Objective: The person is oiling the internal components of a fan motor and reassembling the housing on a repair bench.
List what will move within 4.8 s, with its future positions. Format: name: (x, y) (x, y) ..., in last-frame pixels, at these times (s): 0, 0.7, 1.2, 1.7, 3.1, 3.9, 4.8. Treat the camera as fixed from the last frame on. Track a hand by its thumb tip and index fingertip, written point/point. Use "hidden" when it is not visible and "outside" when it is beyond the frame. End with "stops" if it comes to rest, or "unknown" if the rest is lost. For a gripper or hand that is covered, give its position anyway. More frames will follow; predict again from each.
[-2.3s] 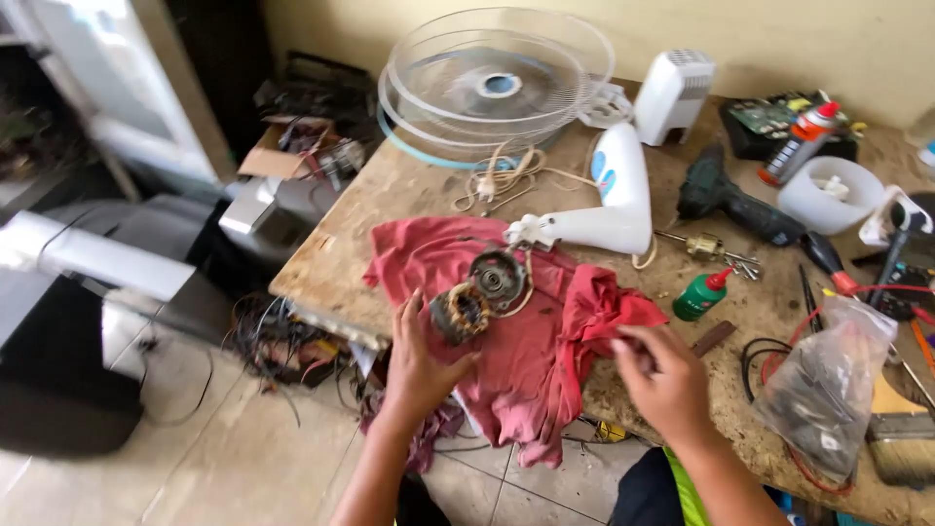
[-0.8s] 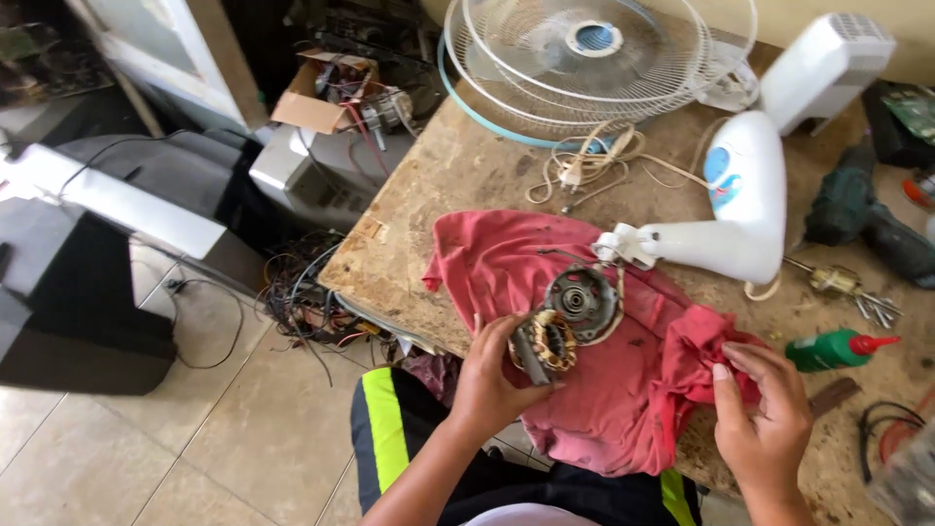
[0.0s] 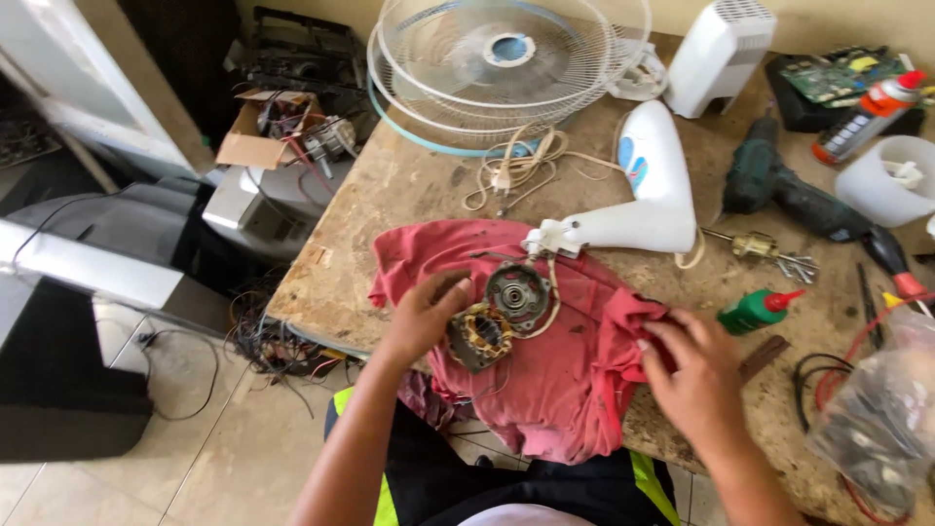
red cloth rag: (538, 358) (538, 357) (534, 340) (521, 346) stops
grey metal motor end cap: hidden hidden (662, 326) (673, 331) (611, 332) (607, 344) (607, 345)
green oil bottle with red nozzle: (755, 311) (755, 311) (755, 311) (766, 310) (742, 353) (678, 373) (672, 367)
left hand: (468, 286)/(472, 275) (454, 301)/(451, 287) (668, 380)/(662, 356) (670, 383)/(661, 369) (630, 376)/(574, 306) (623, 379)/(578, 319) (623, 380)/(577, 318)
right hand: (645, 348)/(649, 324) (656, 385)/(656, 364) (702, 464)/(708, 469) (734, 325)/(771, 307) (734, 375)/(755, 346) (668, 396)/(683, 358) (664, 394)/(675, 346)

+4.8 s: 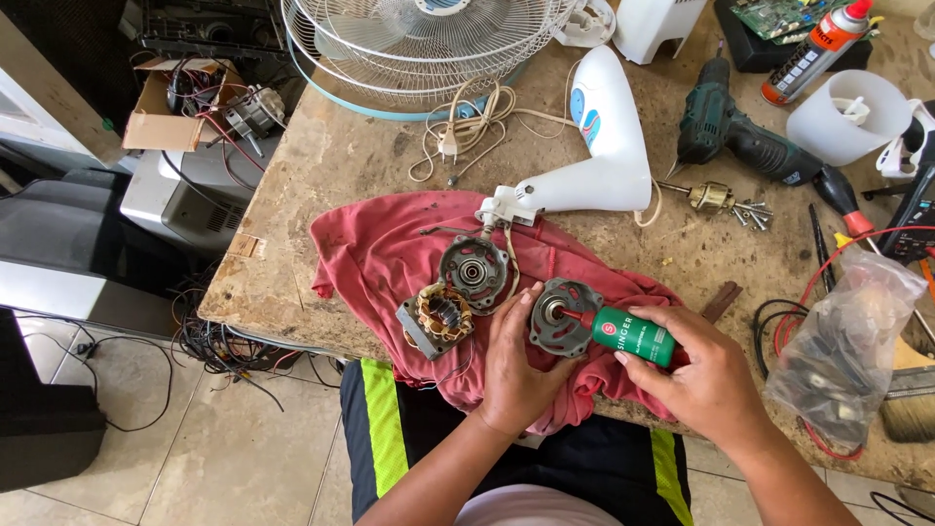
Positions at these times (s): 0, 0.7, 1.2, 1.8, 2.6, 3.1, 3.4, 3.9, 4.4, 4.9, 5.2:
green oil bottle with red nozzle: (630, 335) (629, 336) (632, 333) (636, 345) (633, 341) (630, 348) (622, 346) (617, 347) (623, 352) (629, 350) (679, 332)
right hand: (624, 362)/(632, 312) (624, 363)/(629, 312) (626, 362)/(634, 311) (630, 372)/(642, 326) (627, 367)/(640, 323) (626, 372)/(639, 329) (616, 372)/(631, 327) (610, 372)/(625, 328) (616, 377)/(631, 333) (622, 375)/(638, 332) (667, 359)/(689, 325)

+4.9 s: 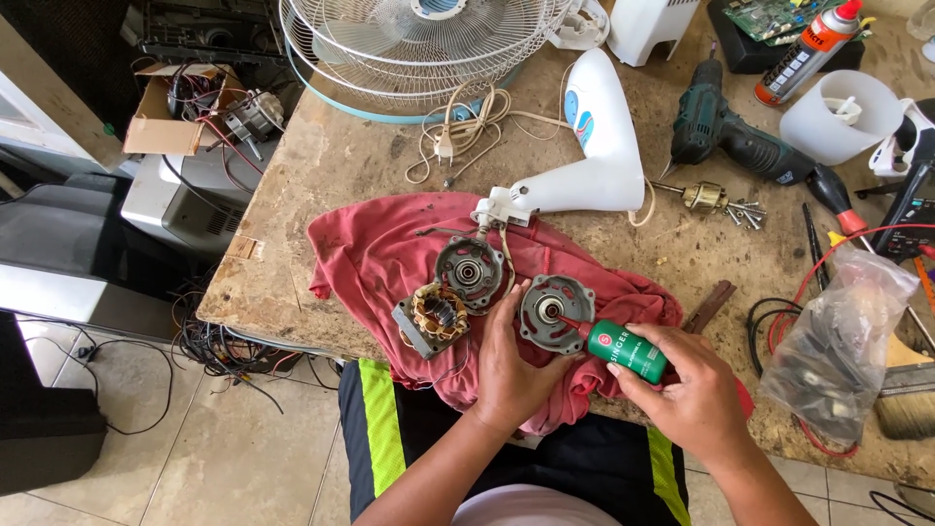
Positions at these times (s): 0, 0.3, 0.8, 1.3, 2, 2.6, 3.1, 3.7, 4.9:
red cloth rag: (479, 319) (479, 319) (479, 319) (479, 319) (479, 319) (479, 319) (479, 319) (479, 319) (539, 325)
grey metal motor end cap: (555, 313) (554, 310) (546, 309) (554, 317) (362, 225) (382, 237) stops
green oil bottle with red nozzle: (624, 348) (673, 330) (704, 247) (697, 249) stops
brass-coloured rotor with steel shaft: (704, 196) (704, 196) (704, 196) (704, 196) (704, 196) (713, 199) (844, 230) (587, 335) (581, 354)
left hand: (580, 352)/(518, 288) (580, 354)/(511, 287) (577, 353)/(498, 286) (577, 365)/(505, 297) (403, 264)/(292, 198) (402, 276)/(336, 217) (357, 282)/(282, 252) (571, 376)/(574, 320) (561, 371)/(578, 342)
right hand: (617, 373)/(632, 330) (661, 356)/(683, 323) (685, 263)/(744, 226) (696, 310)/(707, 295) (768, 300)/(785, 267) (705, 218)/(723, 186) (828, 258)/(856, 214) (592, 359)/(586, 314) (614, 349)/(603, 330)

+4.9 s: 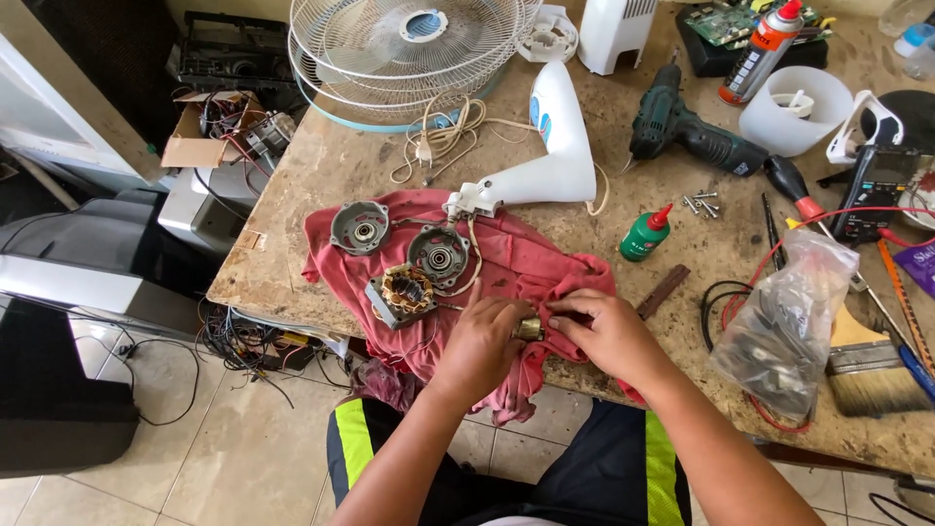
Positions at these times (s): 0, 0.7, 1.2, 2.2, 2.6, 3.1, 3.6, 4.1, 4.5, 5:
red cloth rag: (475, 292) (462, 301) (459, 303) (460, 303) (470, 301) (461, 303) stops
brass-coloured rotor with steel shaft: (527, 327) (526, 323) (527, 319) (524, 321) (507, 312) (529, 313) (534, 317) (533, 318) (515, 277) (533, 271)
left hand: (517, 348)/(528, 318) (520, 346)/(525, 311) (520, 344)/(525, 308) (525, 346)/(523, 304) (514, 339)/(501, 296) (536, 336)/(523, 301) (540, 335)/(525, 304) (535, 335)/(521, 306) (510, 270)/(503, 280) (526, 269)/(521, 278)
right hand: (552, 319)/(544, 304) (559, 326)/(551, 313) (560, 306)/(551, 300) (548, 319)/(538, 312) (638, 293)/(636, 280) (552, 317)/(565, 273) (560, 308)/(576, 269) (562, 307)/(577, 260) (595, 291)/(597, 287) (535, 306)/(548, 292)

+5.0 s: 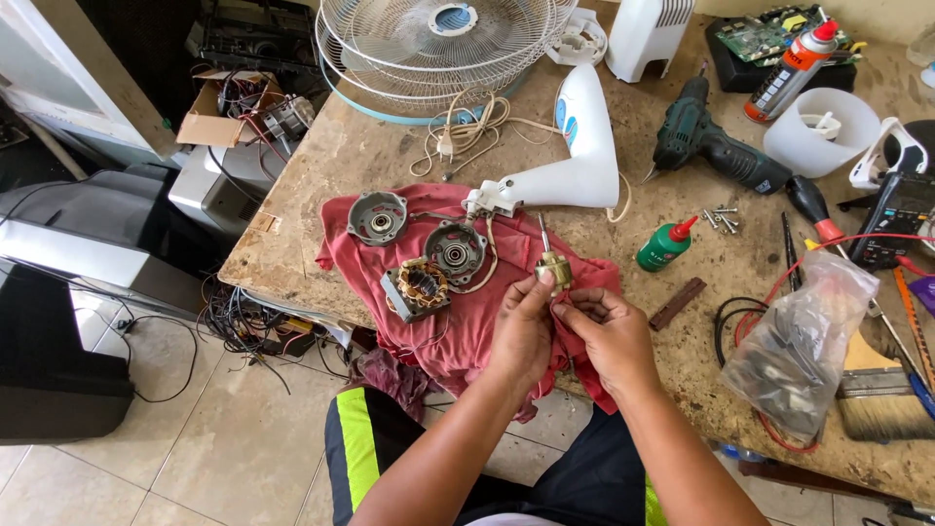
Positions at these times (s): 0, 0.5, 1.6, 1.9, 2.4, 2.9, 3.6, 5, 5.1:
brass-coloured rotor with steel shaft: (554, 273) (540, 279) (559, 314) (559, 311) (568, 299) (566, 283) (563, 291) stops
left hand: (548, 270)/(541, 279) (525, 271)/(538, 286) (563, 334)/(545, 314) (565, 330)/(549, 312) (574, 318)/(564, 283) (575, 307)/(556, 265) (575, 318)/(559, 269) (563, 321)/(538, 272) (568, 324)/(543, 273)
right hand: (554, 308)/(568, 296) (637, 286)/(639, 282) (583, 325)/(600, 300) (583, 317)/(601, 297) (609, 314)/(630, 283) (582, 374)/(600, 351) (578, 308)/(582, 307) (602, 326)/(604, 311) (593, 329)/(603, 323)

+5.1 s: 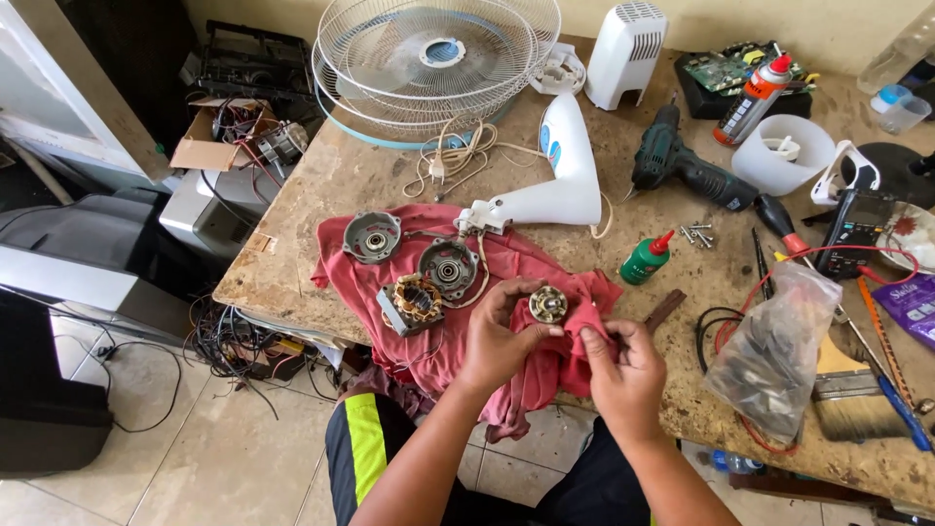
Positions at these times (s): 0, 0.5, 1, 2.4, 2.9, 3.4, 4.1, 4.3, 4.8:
left hand: (559, 333)/(535, 285) (559, 341)/(537, 294) (561, 339)/(538, 297) (580, 333)/(551, 282) (557, 325)/(555, 274) (560, 315)/(550, 274) (560, 315)/(553, 281) (566, 319)/(557, 282) (557, 325)/(552, 290)
right hand: (584, 338)/(592, 331) (581, 332)/(562, 325) (593, 336)/(578, 333) (603, 329)/(599, 325) (571, 318)/(577, 311) (584, 308)/(591, 308) (572, 322)/(576, 316) (585, 343)/(580, 333) (574, 337)/(573, 332)

